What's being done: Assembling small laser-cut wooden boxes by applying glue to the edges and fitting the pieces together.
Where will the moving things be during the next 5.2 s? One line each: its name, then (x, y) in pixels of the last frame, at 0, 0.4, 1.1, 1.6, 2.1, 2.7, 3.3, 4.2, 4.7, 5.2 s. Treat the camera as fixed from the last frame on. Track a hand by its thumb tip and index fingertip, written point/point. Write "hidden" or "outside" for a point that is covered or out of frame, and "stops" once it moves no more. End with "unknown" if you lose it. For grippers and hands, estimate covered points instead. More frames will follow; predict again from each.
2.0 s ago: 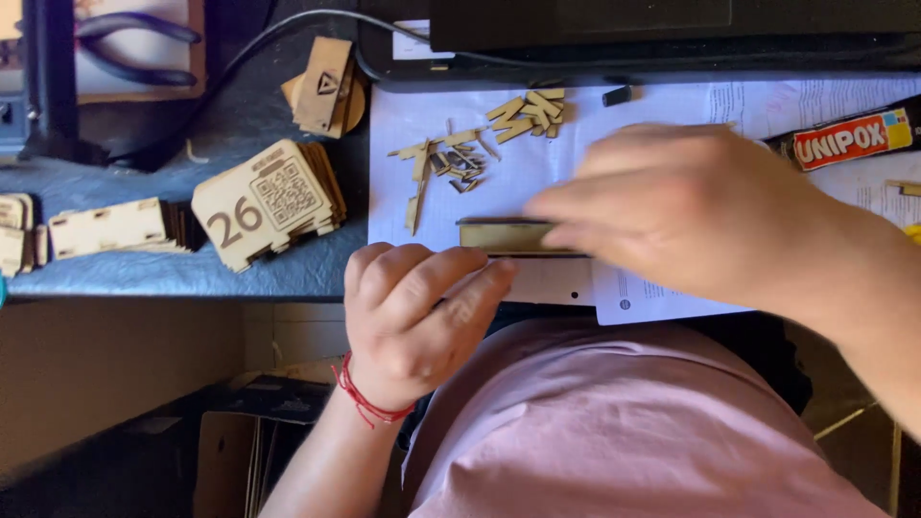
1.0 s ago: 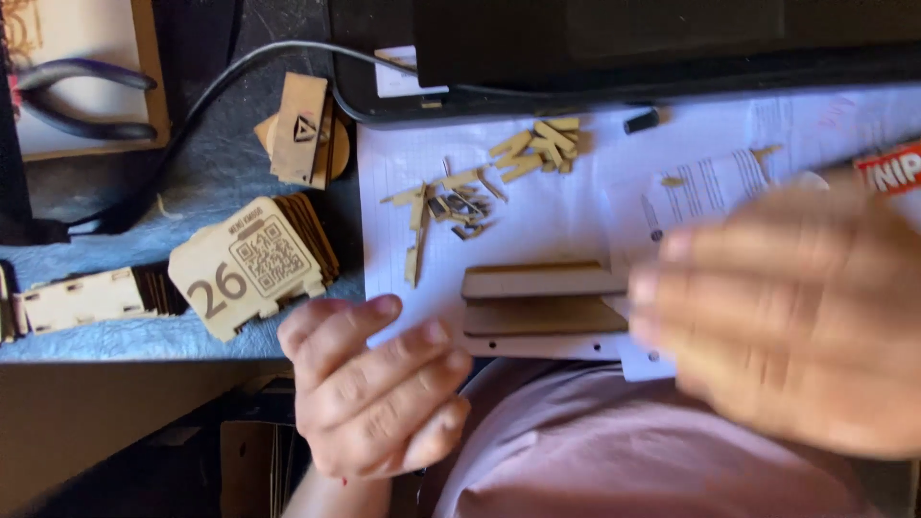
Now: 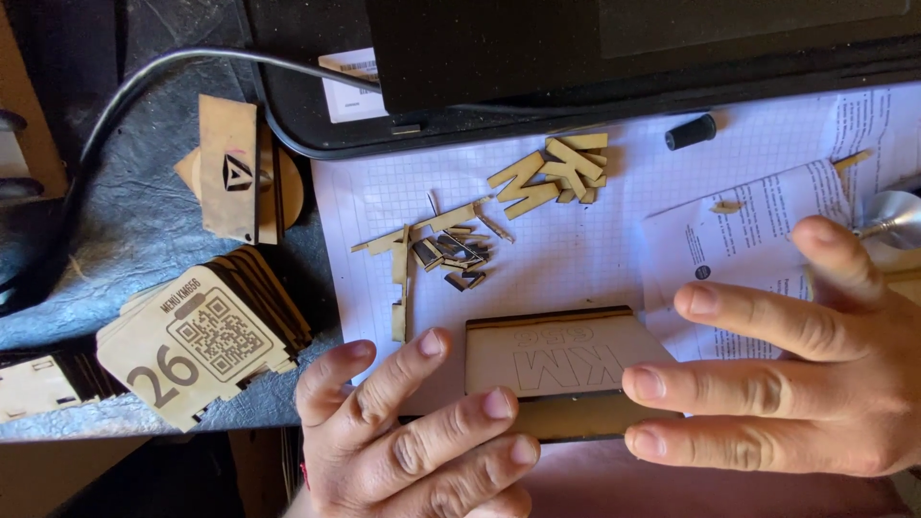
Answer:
wooden holder engraved KM 656: (568, 374) (568, 374) outside outside outside outside outside outside outside outside
left hand: (519, 513)/(526, 448) outside/(511, 462) outside outside outside outside outside outside outside outside
right hand: (671, 428)/(633, 437) (740, 434)/(733, 475) outside/(775, 388) outside outside outside outside unknown

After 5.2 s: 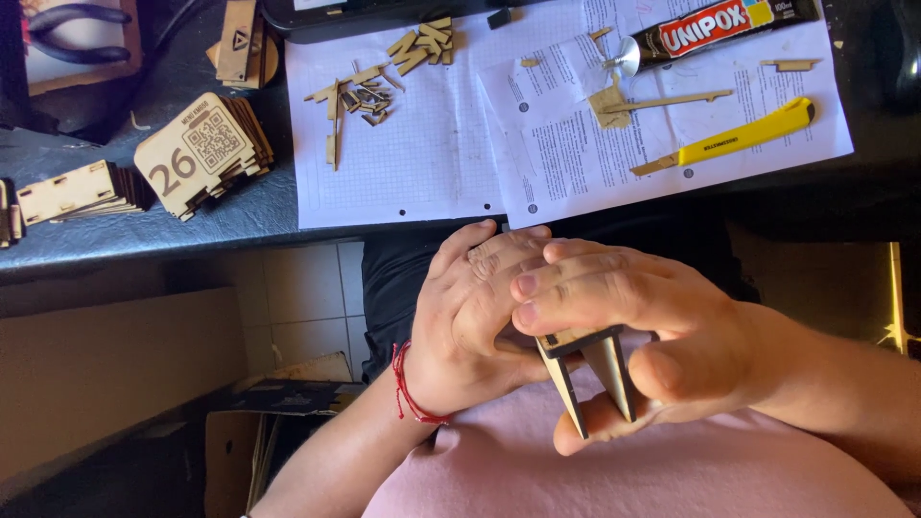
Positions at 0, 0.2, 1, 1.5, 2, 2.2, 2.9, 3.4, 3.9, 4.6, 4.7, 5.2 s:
wooden holder engraved KM 656: (578, 363) (579, 366) (588, 295) (563, 270) (509, 251) (506, 255) (507, 253) (523, 257) (536, 217) outside outside outside
left hand: (592, 341)/(548, 269) (593, 345)/(551, 274) (531, 353)/(463, 216) (520, 362)/(438, 187) (493, 320)/(394, 172) (518, 328)/(417, 186) (528, 314)/(433, 179) (531, 313)/(437, 172) (515, 253)/(452, 168) outside outside outside
right hand: (556, 439)/(635, 376) (556, 438)/(605, 386) (685, 396)/(735, 115) (644, 320)/(688, 88) (591, 276)/(579, 146) (573, 284)/(566, 148) (562, 276)/(572, 174) (585, 300)/(602, 267) (615, 239)/(614, 243) outside outside outside

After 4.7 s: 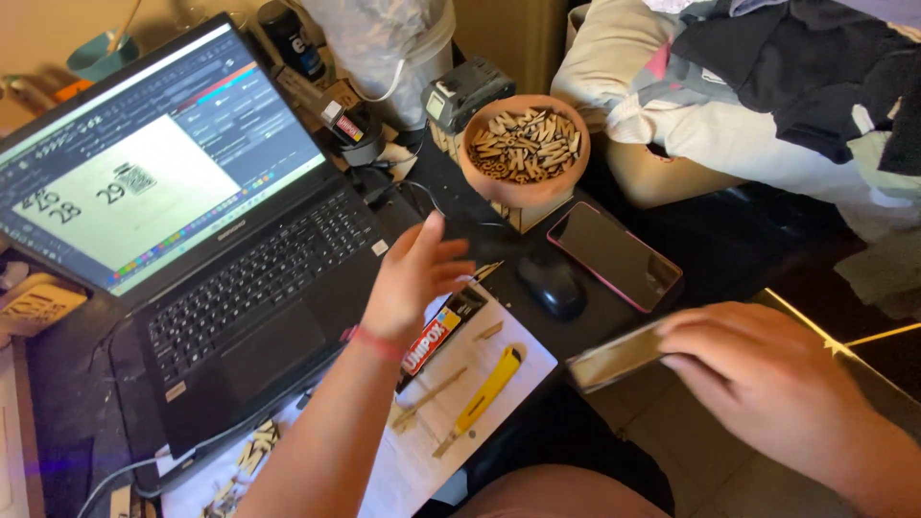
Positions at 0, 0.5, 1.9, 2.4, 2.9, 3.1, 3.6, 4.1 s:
wooden holder engraved KM 656: (622, 355) (667, 326) (630, 339) (621, 276) (636, 261) (670, 259) (711, 278) (651, 185)
terracotta bowl of wooden letters: (524, 148) (523, 142) outside (312, 497) (313, 465) hidden hidden hidden
left hand: (433, 217)/(445, 223) (488, 155)/(485, 187) outside unknown
right hand: (668, 357)/(661, 349) (714, 333)/(712, 320) (676, 330)/(677, 321) (660, 269)/(657, 262) (682, 248)/(679, 247) (717, 247)/(716, 242) (760, 282)/(753, 269) (697, 164)/(699, 148)

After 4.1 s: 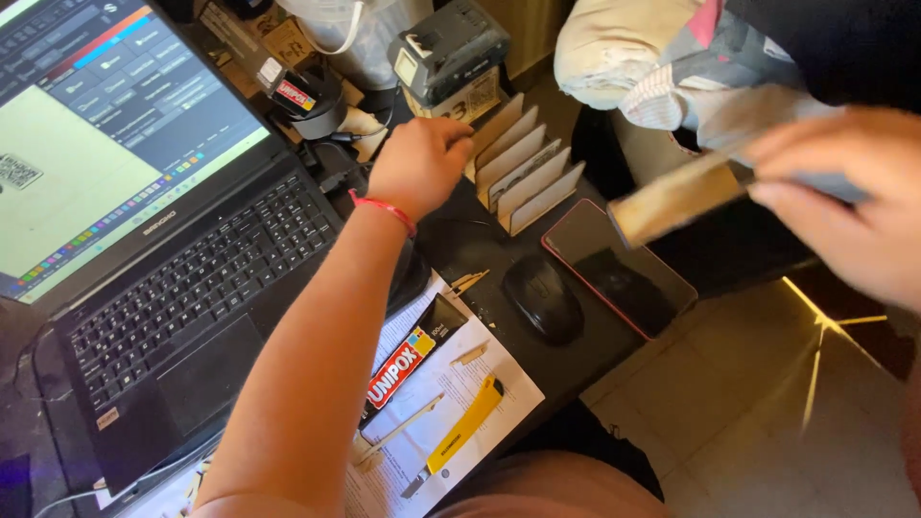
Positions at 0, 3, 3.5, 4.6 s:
wooden holder engraved KM 656: (679, 199) hidden (481, 265) (481, 265)
wooden holder with number 19 and QR code: (501, 135) outside outside outside
left hand: (460, 143)/(470, 138) outside outside outside
right hand: (748, 185)/(755, 166) (437, 454)/(384, 392) outside outside

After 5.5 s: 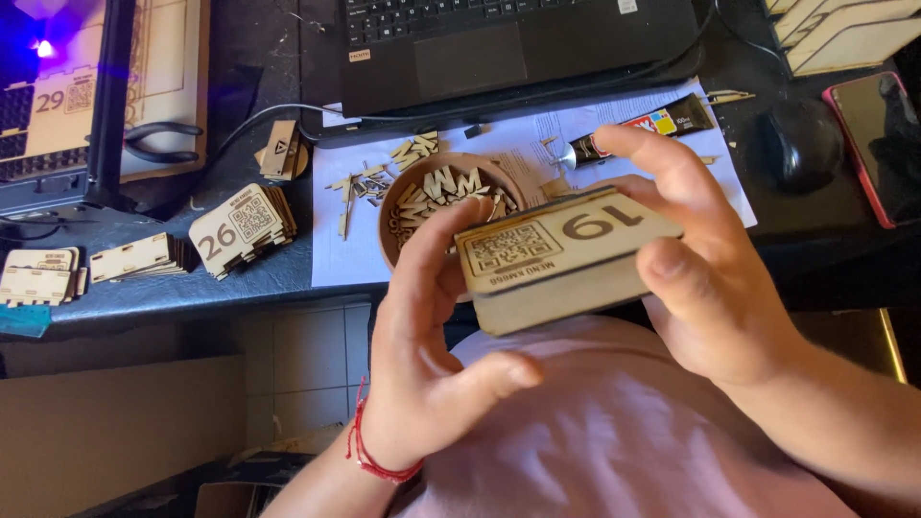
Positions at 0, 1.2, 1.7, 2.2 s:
wooden holder with number 19 and QR code: (564, 256) (565, 315) (514, 254) (252, 14)
left hand: (525, 377)/(473, 207) (532, 420)/(424, 227) (473, 287)/(493, 278) (196, 4)/(202, 37)
right hand: (653, 251)/(599, 139) (622, 399)/(695, 144) (550, 297)/(564, 159) (682, 229)/(672, 198)

